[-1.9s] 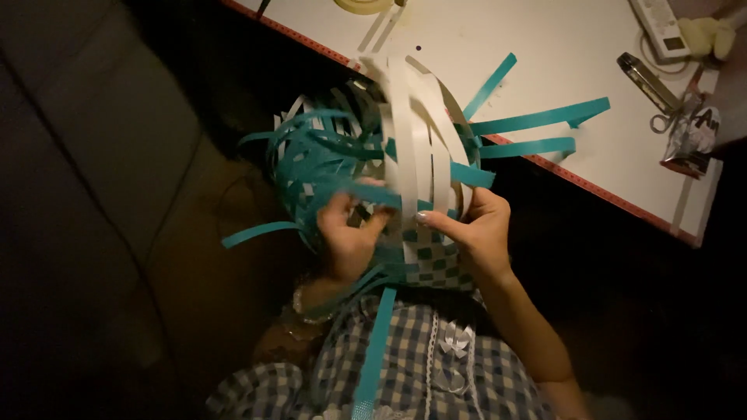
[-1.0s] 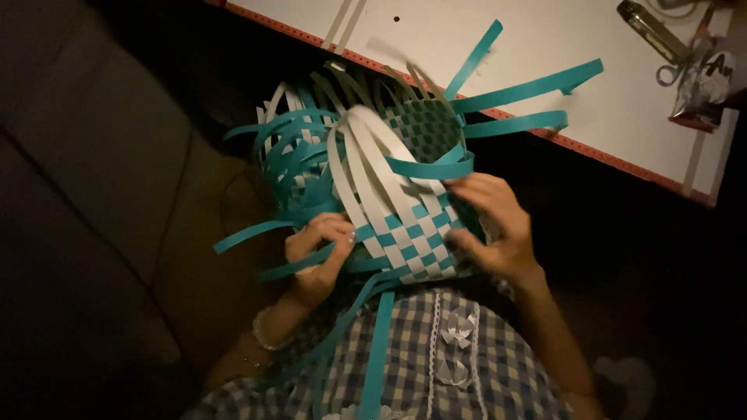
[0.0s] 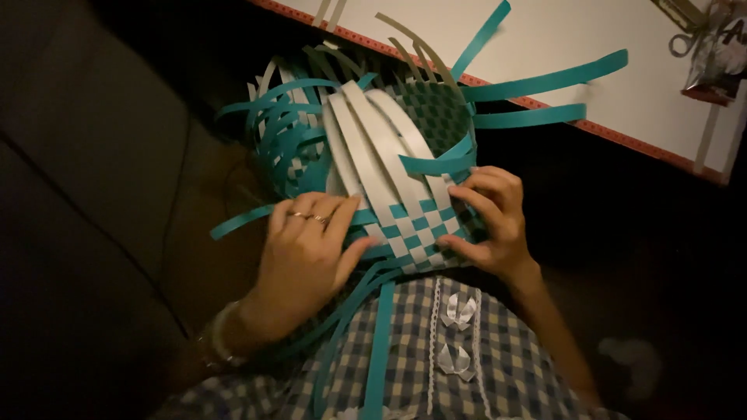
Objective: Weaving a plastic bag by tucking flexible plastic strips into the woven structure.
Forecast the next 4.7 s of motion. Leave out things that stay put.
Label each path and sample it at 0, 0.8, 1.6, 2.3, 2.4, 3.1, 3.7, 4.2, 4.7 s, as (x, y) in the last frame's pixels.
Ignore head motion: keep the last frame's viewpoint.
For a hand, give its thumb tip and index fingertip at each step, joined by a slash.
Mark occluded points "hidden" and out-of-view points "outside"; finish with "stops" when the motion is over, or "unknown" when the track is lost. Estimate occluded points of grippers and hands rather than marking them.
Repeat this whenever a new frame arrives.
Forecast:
left hand: (376, 242)/(357, 200) (369, 254)/(374, 257) (366, 264)/(352, 285) (363, 282)/(351, 299) (369, 279)/(351, 294) (370, 291)/(358, 300) (367, 294)/(352, 299) (371, 295)/(356, 303) (372, 294)/(361, 305)
right hand: (438, 238)/(454, 190) (386, 283)/(380, 245) (396, 264)/(380, 250) (440, 166)/(442, 163) (438, 171)/(444, 170) (431, 182)/(455, 180) (424, 182)/(433, 188) (398, 241)/(422, 213) (412, 206)/(445, 195)

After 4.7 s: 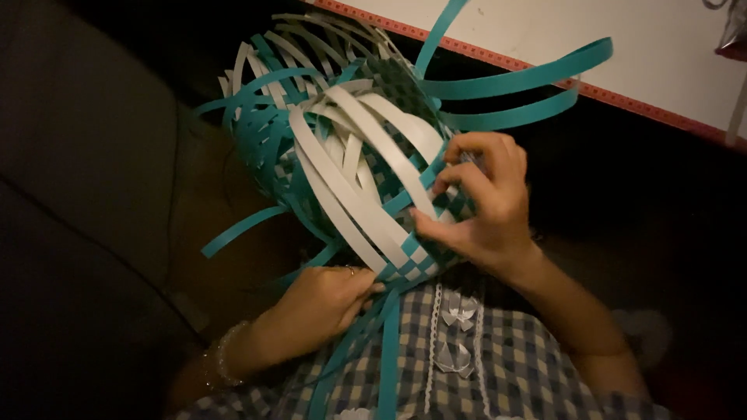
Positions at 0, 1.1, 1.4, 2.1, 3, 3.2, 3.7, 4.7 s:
left hand: (374, 291)/(362, 304) (366, 291)/(361, 295) (369, 291)/(357, 300) (380, 251)/(356, 278) (391, 253)/(366, 263) (386, 272)/(369, 257) (385, 284)/(371, 264) (358, 245)/(396, 216)
right hand: (409, 200)/(444, 188) (401, 230)/(416, 209) (411, 219)/(432, 202) (427, 236)/(430, 223) (410, 248)/(430, 229) (419, 257)/(438, 246) (432, 275)/(441, 218) (482, 162)/(482, 145)

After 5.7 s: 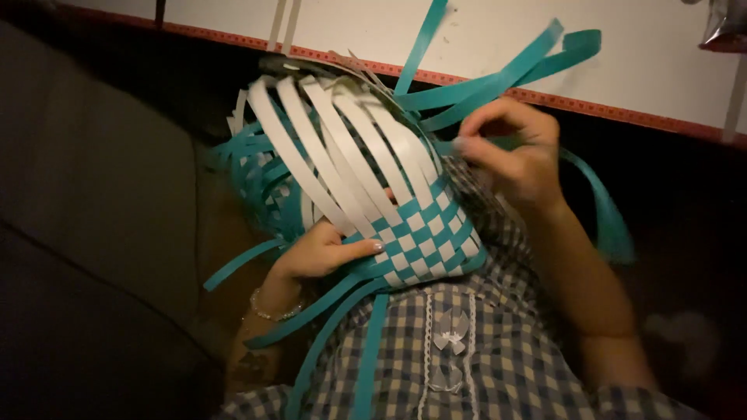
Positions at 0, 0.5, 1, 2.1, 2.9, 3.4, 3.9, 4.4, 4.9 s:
teal and white woven plastic bag: (356, 181) (357, 179) (363, 191) (344, 205) (343, 199) (335, 197) (330, 196) (333, 194) (341, 197)
left hand: (382, 243)/(393, 225) (371, 239)/(382, 194) (348, 267)/(368, 228) (321, 283)/(328, 241) (328, 272)/(322, 272) (327, 271)/(326, 267) (345, 284)/(346, 272) (353, 283)/(321, 288) (350, 281)/(354, 266)
right hand: (449, 140)/(455, 127) (472, 120)/(457, 117) (528, 121)/(489, 147) (413, 187)/(411, 186) (395, 206)/(394, 188) (397, 199)/(388, 188) (394, 201)/(370, 194) (380, 190)/(370, 148) (377, 185)/(372, 172)

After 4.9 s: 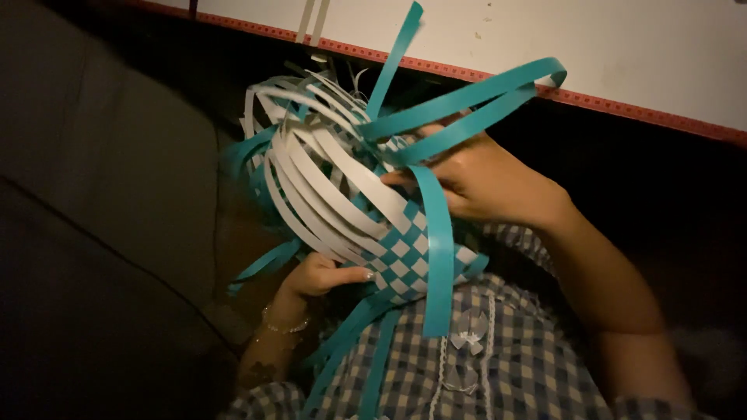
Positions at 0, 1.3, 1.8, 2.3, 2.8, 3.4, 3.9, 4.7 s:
teal and white woven plastic bag: (360, 196) (353, 192) (353, 191) (351, 179) (351, 181) (351, 185) (347, 183) (339, 191)
left hand: (365, 279)/(369, 265) (374, 272)/(357, 289) (374, 262)/(379, 243) (378, 250)/(365, 251) (364, 240)/(367, 236) (373, 247)/(362, 238) (373, 240)/(353, 193) (373, 214)/(357, 198)
right hand: (398, 188)/(393, 173) (401, 212)/(369, 201) (394, 224)/(389, 199) (420, 183)/(418, 171) (402, 187)/(388, 179) (366, 180)/(382, 127) (381, 202)/(367, 189) (384, 203)/(390, 197)

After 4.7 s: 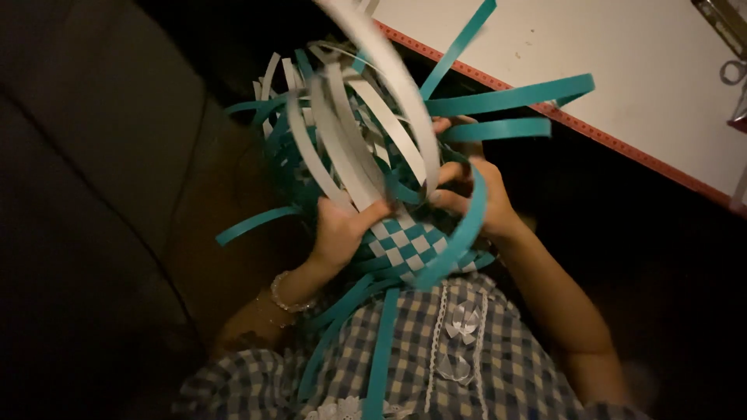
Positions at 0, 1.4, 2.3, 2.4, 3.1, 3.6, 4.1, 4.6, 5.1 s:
teal and white woven plastic bag: (371, 175) (370, 171) (363, 175) (364, 172) (374, 170) (383, 175) (378, 163) (348, 175) (337, 177)
left hand: (397, 205)/(382, 187) (406, 195)/(391, 182) (390, 185)/(383, 190) (372, 188)/(367, 187) (358, 189)/(354, 190) (357, 203)/(347, 180) (375, 179)/(358, 174) (378, 195)/(309, 145) (379, 182)/(367, 205)
right hand: (417, 194)/(424, 190) (408, 190)/(402, 177) (395, 195)/(408, 188) (395, 193)/(409, 185) (384, 192)/(379, 157) (390, 180)/(398, 138) (392, 192)/(404, 200) (381, 196)/(383, 172) (378, 229)/(388, 158)

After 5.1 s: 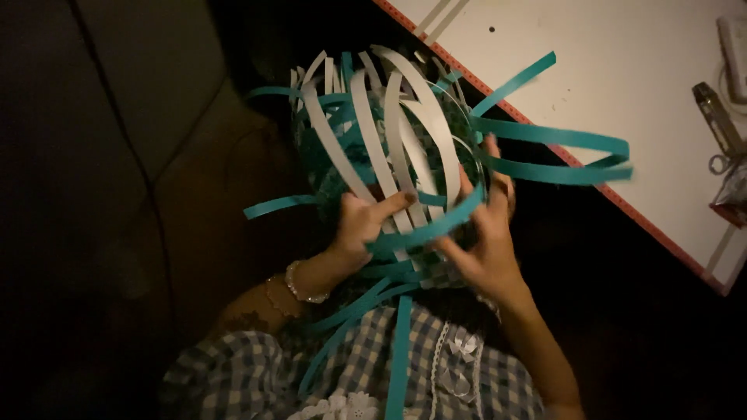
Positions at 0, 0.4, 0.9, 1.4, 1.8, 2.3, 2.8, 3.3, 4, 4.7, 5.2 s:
teal and white woven plastic bag: (391, 173) (393, 176) (396, 177) (407, 174) (411, 170) (419, 171) (424, 170) (417, 168) (423, 171) (446, 172) (444, 174)
left hand: (428, 187)/(407, 207) (411, 209)/(407, 201) (412, 214)/(392, 205) (411, 203)/(401, 190) (365, 228)/(370, 181) (393, 217)/(394, 190) (390, 212)/(375, 223) (393, 205)/(375, 199) (402, 214)/(375, 183) (397, 216)/(374, 168) (377, 226)/(356, 184)
right hand: (421, 230)/(451, 165) (422, 223)/(440, 208) (429, 204)/(434, 207) (422, 202)/(433, 208) (409, 201)/(427, 206) (415, 194)/(436, 204) (415, 198)/(431, 205) (448, 200)/(451, 193) (487, 215)/(479, 213) (540, 193)/(522, 189) (516, 181)/(516, 166)

